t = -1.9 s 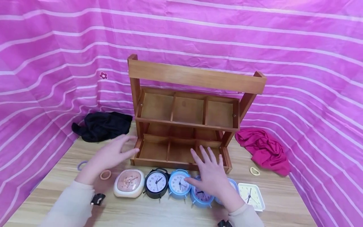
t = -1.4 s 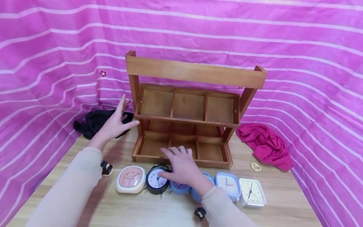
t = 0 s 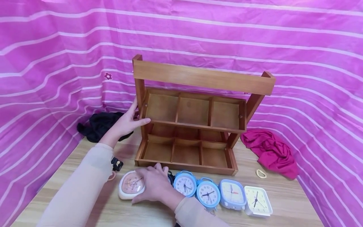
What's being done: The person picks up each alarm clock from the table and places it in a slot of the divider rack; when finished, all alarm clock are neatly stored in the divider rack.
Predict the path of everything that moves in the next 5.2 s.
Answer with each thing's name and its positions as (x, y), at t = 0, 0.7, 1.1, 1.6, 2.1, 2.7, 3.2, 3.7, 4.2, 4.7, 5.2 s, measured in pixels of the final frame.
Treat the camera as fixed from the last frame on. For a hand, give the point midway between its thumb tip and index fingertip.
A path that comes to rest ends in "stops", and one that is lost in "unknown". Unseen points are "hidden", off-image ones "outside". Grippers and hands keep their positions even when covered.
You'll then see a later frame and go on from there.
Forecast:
white clock with pink face: (133, 185) (142, 166) (159, 147) (159, 150) stops
round black alarm clock: (170, 179) (170, 179) (170, 179) (170, 179) (170, 179) (170, 179) (162, 185) (159, 184) (163, 171) (180, 150) (187, 151)
right hand: (129, 188) (140, 168) (155, 149) (157, 151) (158, 152) (158, 179) (156, 186) (155, 185) (159, 172) (177, 152) (184, 153)

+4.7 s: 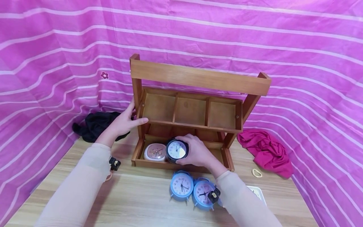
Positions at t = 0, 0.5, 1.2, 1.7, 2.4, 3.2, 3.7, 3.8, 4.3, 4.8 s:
round black alarm clock: (177, 150) (184, 152) stops
round blue alarm clock: (182, 185) (182, 185) (182, 185) (182, 185) (182, 185) (184, 184) (183, 184) (183, 184) (189, 174) (209, 156)
right hand: (174, 152) (181, 153) (181, 155) (181, 152) (177, 185) (179, 188) (178, 188) (178, 187) (185, 177) (207, 158)

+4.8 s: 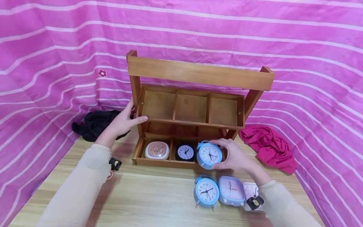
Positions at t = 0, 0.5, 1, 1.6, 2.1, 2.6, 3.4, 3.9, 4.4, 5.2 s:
round blue alarm clock: (210, 155) (217, 150) (217, 153) (216, 154) (210, 156) stops
round blue alarm clock: (206, 192) (206, 192) (206, 192) (206, 192) (206, 192) (209, 195) (205, 193) (194, 167) (176, 119) (160, 103)
right hand: (208, 156) (215, 151) (214, 155) (214, 156) (205, 163) (198, 194) (198, 195) (188, 169) (172, 119) (155, 102)

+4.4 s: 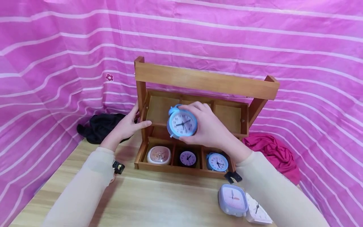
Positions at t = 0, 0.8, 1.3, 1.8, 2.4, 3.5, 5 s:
round blue alarm clock: (183, 124) (166, 108) (163, 109) stops
rounded square periwinkle clock: (233, 200) (233, 200) (233, 200) (233, 200) (233, 200) (233, 200) (222, 155)
right hand: (176, 124) (160, 106) (158, 108) (157, 110) (158, 108) (221, 188) (220, 158)

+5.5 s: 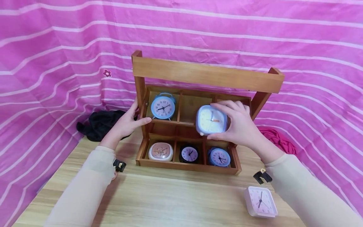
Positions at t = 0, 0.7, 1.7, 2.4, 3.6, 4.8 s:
rounded square periwinkle clock: (212, 120) (200, 109) (197, 110) stops
square white alarm clock: (261, 202) (261, 202) (261, 202) (261, 202) (259, 200) (231, 113)
right hand: (208, 122) (195, 108) (195, 111) (237, 155) (253, 202) (227, 113)

